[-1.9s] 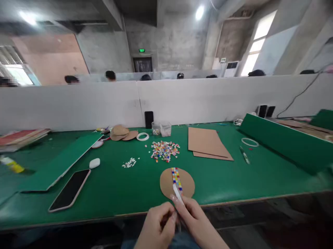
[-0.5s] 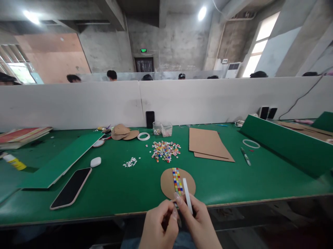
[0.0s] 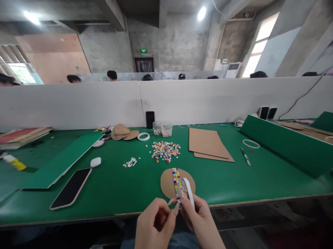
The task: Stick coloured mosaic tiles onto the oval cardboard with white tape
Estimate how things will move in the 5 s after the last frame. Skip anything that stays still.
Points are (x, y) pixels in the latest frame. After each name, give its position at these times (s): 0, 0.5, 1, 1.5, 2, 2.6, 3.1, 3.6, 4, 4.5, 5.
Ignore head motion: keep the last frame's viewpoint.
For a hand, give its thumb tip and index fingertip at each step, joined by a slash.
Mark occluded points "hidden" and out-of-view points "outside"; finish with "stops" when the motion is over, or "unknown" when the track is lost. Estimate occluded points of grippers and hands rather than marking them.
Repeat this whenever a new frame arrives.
white tape roll: (188, 194) (185, 197) (184, 197) (183, 198) (183, 198) (182, 197) (182, 196) (180, 196) (180, 194) (177, 192) (167, 168)
left hand: (175, 207)/(168, 221) (173, 208)/(176, 199) (175, 207)/(180, 197) (175, 208)/(178, 199) (173, 207)/(178, 200) (171, 206)/(176, 197) (171, 205)/(176, 196) (166, 196)/(174, 194) (170, 202)/(175, 193) (169, 198)/(172, 195) (154, 164)/(158, 163)
right hand: (179, 193)/(174, 205) (179, 195)/(177, 211) (179, 195)/(177, 209) (180, 195)/(179, 214) (178, 195)/(176, 212) (176, 194)/(176, 210) (176, 193)/(174, 209) (174, 195)/(172, 209) (174, 191)/(173, 207) (172, 191)/(172, 205) (162, 164)/(159, 178)

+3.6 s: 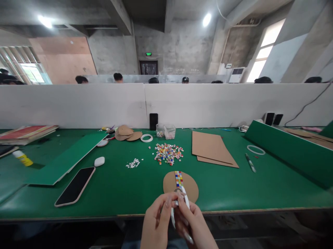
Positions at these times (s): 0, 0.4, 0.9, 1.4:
white tape roll: (185, 199) (185, 197) (183, 195) (171, 170)
left hand: (172, 198)/(179, 196) (175, 205)/(179, 196) (173, 201)/(177, 198) (159, 166)/(163, 165)
right hand: (179, 197)/(177, 212) (180, 194)/(178, 210) (177, 193)/(176, 208) (167, 166)/(164, 180)

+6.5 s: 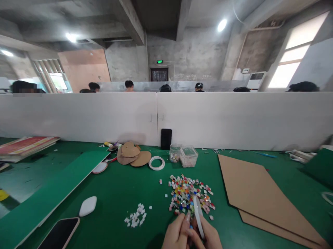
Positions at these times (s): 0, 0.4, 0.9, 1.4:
white tape roll: (198, 216) (204, 214) outside outside
blue mosaic tile: hidden (185, 221) (204, 247) hidden
left hand: (187, 217)/(191, 222) (184, 210)/(186, 224) (201, 236)/outside (200, 237)/(198, 244)
right hand: (188, 229)/(188, 231) (196, 218)/(193, 223) outside outside

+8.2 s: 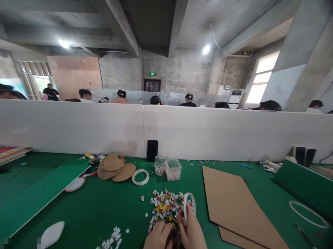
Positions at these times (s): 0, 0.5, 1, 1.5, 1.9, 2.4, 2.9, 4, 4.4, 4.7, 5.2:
white tape roll: (189, 208) (192, 208) (180, 216) (180, 216) (181, 213) (181, 214) (180, 215) (180, 215) (178, 213) (178, 215) (182, 212)
left hand: (166, 243)/(173, 230) (157, 221)/(160, 219) (159, 238)/(162, 237) (157, 228)/(164, 226) (159, 232)/(165, 225) (161, 230)/(163, 235) (158, 238)/(160, 238) (169, 231)/(170, 239) (167, 226)/(168, 239) (163, 219)/(163, 237) (163, 220)/(160, 243)
right hand: (181, 215)/(182, 200) (181, 215)/(183, 201) (174, 237)/(170, 211) (177, 235)/(170, 210) (176, 228)/(172, 206) (175, 227)/(173, 205) (173, 236)/(170, 211) (168, 227)/(174, 202) (170, 224)/(169, 210) (170, 222)/(169, 210) (177, 218)/(178, 199)

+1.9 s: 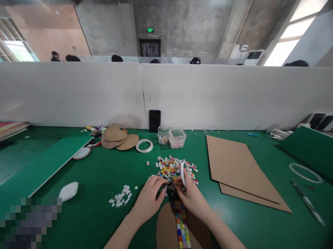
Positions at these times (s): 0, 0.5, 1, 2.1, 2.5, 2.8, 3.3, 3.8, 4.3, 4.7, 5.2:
white tape roll: (184, 174) (184, 176) (183, 176) (183, 176) (182, 175) (182, 176) (186, 174) (186, 191) (180, 196) (179, 191) (181, 190)
small mosaic tile: hidden hidden hidden (169, 186) (169, 186) (167, 185) (167, 186) (163, 181) (169, 191) stops
left hand: (164, 189)/(169, 184) (165, 187)/(167, 191) (163, 193)/(165, 193) (173, 188)/(173, 194) (172, 185)/(172, 194) (167, 180)/(167, 193) (167, 181)/(165, 198) (163, 179)/(161, 193) (175, 199)/(169, 212) (172, 198)/(170, 210) (172, 190)/(169, 204)
right hand: (179, 186)/(176, 170) (178, 185)/(176, 168) (176, 191)/(173, 173) (172, 186)/(177, 166) (174, 183)/(173, 172) (174, 182)/(172, 173) (181, 179)/(182, 163) (193, 180)/(189, 192) (171, 190)/(174, 209) (172, 192)/(170, 203) (174, 195)/(168, 197)

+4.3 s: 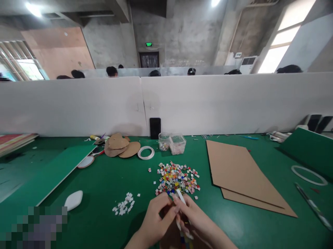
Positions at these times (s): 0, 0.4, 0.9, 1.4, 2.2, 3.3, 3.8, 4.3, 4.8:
white tape roll: (182, 201) (180, 197) (183, 196) (185, 195) (190, 192) (184, 194) (188, 191) (201, 182) (194, 187)
left hand: (177, 204)/(172, 218) (173, 203)/(172, 216) (173, 195)/(171, 209) (166, 187)/(165, 202) (162, 187)/(162, 180) (169, 200)/(174, 198) (167, 195)/(170, 195) (143, 188)/(134, 196) (123, 231)/(125, 216)
right hand: (173, 195)/(176, 214) (174, 197)/(172, 209) (176, 200)/(170, 203) (176, 196)/(172, 206) (179, 187)/(172, 195) (174, 192)/(178, 205) (178, 187)/(183, 202) (190, 178)/(195, 191) (179, 186)/(186, 198)

